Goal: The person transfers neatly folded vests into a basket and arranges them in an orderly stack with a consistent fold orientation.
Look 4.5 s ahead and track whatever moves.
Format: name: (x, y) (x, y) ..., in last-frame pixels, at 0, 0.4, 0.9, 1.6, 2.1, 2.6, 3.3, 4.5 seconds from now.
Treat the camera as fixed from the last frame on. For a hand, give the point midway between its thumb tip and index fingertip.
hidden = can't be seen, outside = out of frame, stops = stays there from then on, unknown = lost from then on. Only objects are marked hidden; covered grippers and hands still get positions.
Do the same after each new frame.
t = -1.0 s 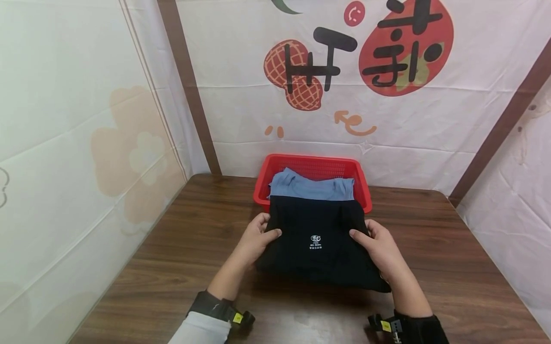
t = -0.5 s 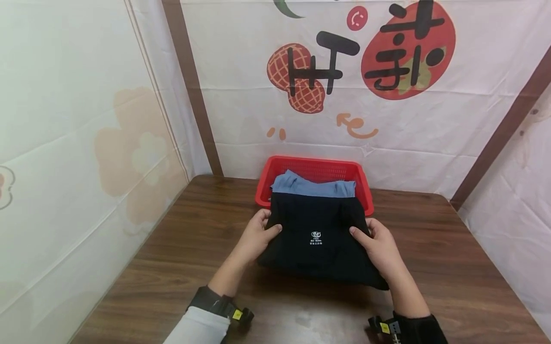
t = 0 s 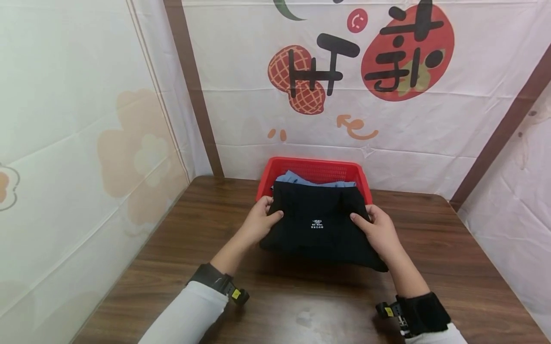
folded black vest with white logo: (319, 224) (318, 214) (318, 205) (319, 192) (318, 186) (316, 182) (316, 184) (312, 188)
left hand: (270, 209) (270, 200) (270, 192) (270, 178) (272, 175) stops
right hand: (342, 214) (341, 205) (341, 198) (341, 186) (341, 180) (338, 177) (335, 178) (329, 179)

